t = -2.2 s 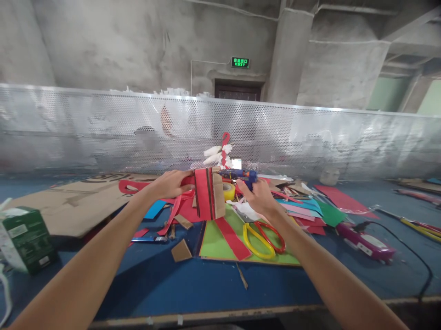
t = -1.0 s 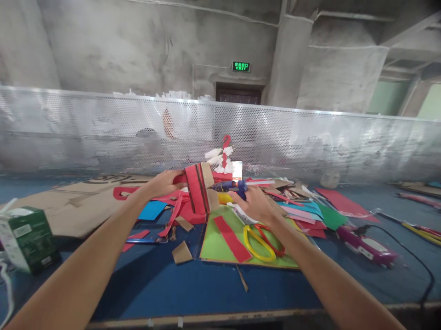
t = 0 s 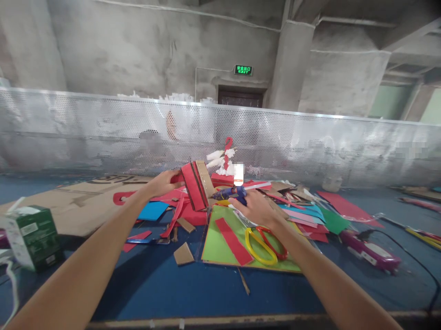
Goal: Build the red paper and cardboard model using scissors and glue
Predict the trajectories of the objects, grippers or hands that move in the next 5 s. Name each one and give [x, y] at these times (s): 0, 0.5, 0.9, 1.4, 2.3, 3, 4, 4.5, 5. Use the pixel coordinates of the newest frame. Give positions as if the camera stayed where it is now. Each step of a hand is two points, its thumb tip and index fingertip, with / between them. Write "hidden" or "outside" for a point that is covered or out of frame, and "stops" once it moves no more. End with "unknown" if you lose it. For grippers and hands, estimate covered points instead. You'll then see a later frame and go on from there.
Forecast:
red paper and cardboard hexagonal model: [196, 185] [193, 183] [194, 183] [194, 184] [194, 183] [194, 182] [197, 186] [202, 192] [208, 199]
blue hot glue gun: [236, 193] [237, 194] [241, 191] [236, 196] [238, 193] [242, 191] [242, 191] [250, 186] [253, 180]
left hand: [187, 182]/[188, 176] [185, 181]/[186, 175] [184, 181]/[185, 175] [185, 181]/[185, 176] [186, 180]/[186, 175] [185, 181]/[186, 175] [188, 183]/[190, 177] [192, 188]/[196, 179] [197, 191]/[202, 182]
right hand: [230, 199]/[239, 208] [230, 200]/[238, 208] [235, 197]/[243, 204] [231, 203]/[242, 210] [231, 198]/[242, 207] [236, 196]/[244, 203] [237, 196]/[245, 203] [242, 191]/[243, 197] [245, 184]/[249, 194]

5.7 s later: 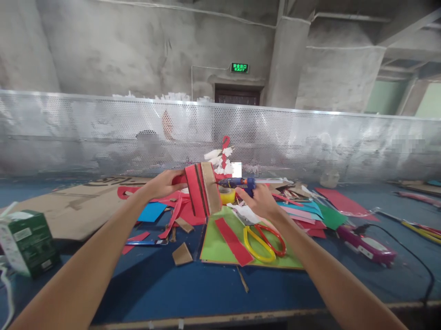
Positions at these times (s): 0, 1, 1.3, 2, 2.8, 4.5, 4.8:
red paper and cardboard hexagonal model: [201, 190] [194, 186] [200, 191] [207, 196] [208, 197] hidden [204, 190]
right hand: [236, 189]/[247, 199] [233, 197]/[243, 205] [234, 192]/[243, 201] [242, 184]/[244, 187] [239, 186]/[241, 190] [237, 185]/[245, 197] [235, 189]/[243, 200]

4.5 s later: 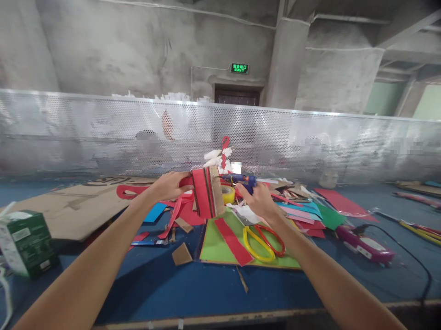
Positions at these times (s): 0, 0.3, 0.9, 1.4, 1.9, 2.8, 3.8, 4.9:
red paper and cardboard hexagonal model: hidden [204, 190] [205, 191] [203, 187] [203, 187] [202, 185] [201, 183] [198, 180]

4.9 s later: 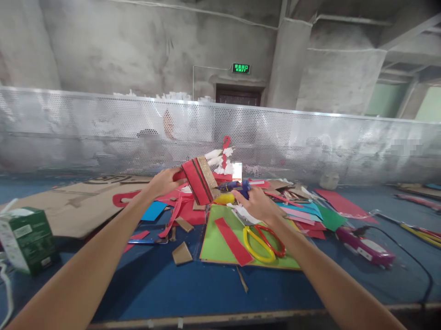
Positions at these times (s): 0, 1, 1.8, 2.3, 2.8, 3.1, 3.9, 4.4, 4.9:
red paper and cardboard hexagonal model: [199, 180] [196, 177] [211, 189] [209, 187] [196, 185] stops
blue hot glue gun: [241, 188] [245, 187] [251, 181] [263, 171] [250, 191] [249, 202] [254, 208] stops
red paper strip: [233, 241] [233, 241] [233, 241] [233, 241] [233, 241] [233, 241] [240, 253] [222, 192] [218, 175]
left hand: [188, 179]/[188, 174] [184, 177]/[184, 173] [199, 184]/[200, 175] [197, 183]/[198, 175] [186, 184]/[188, 178] [186, 184]/[188, 177] [182, 184]/[184, 175] stops
right hand: [234, 191]/[243, 203] [237, 192]/[245, 201] [241, 184]/[248, 195] [256, 172]/[252, 183] [251, 204]/[254, 201] [250, 212]/[257, 210] [227, 231]/[218, 223] [222, 189]/[219, 184] [211, 167]/[209, 162]

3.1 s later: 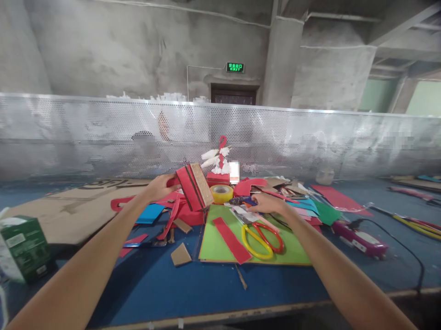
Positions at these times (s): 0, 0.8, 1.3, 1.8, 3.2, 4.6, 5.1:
red paper and cardboard hexagonal model: [194, 187] [193, 188] [193, 189] [194, 187] [197, 187] [196, 182] [189, 176]
red paper strip: [231, 240] [238, 251] [219, 192] [214, 175] [214, 187] [204, 178] [197, 170]
left hand: [183, 185]/[185, 178] [179, 185]/[181, 176] [179, 186]/[180, 178] [180, 184]/[182, 175] [185, 184]/[186, 177] [185, 181]/[185, 177] [177, 178]/[177, 173]
right hand: [248, 211]/[254, 208] [226, 230]/[216, 223] [218, 189]/[216, 184] [207, 168]/[205, 163] [206, 173]/[199, 166] [204, 178]/[197, 177] [216, 180]/[201, 181]

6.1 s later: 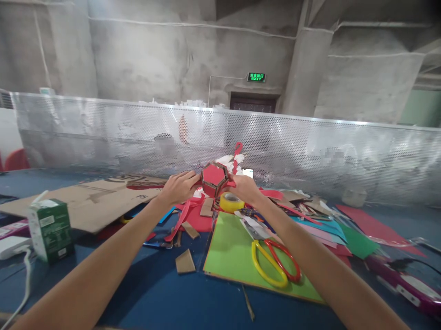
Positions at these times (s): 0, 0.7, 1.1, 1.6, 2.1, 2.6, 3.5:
red paper and cardboard hexagonal model: [214, 179] [214, 181] [214, 183] [210, 181] [211, 187] [206, 188] [216, 185]
left hand: [199, 185]/[198, 182] [200, 185]/[198, 185] [198, 184]/[196, 187] [192, 181]/[193, 186] [195, 183]/[193, 187] [191, 183]/[189, 186] [198, 184]/[198, 186]
right hand: [223, 187]/[225, 180] [224, 189]/[222, 166] [226, 194]/[220, 172] [241, 188]/[234, 176] [258, 169]/[249, 167] [228, 194]/[217, 178] [242, 191]/[229, 178]

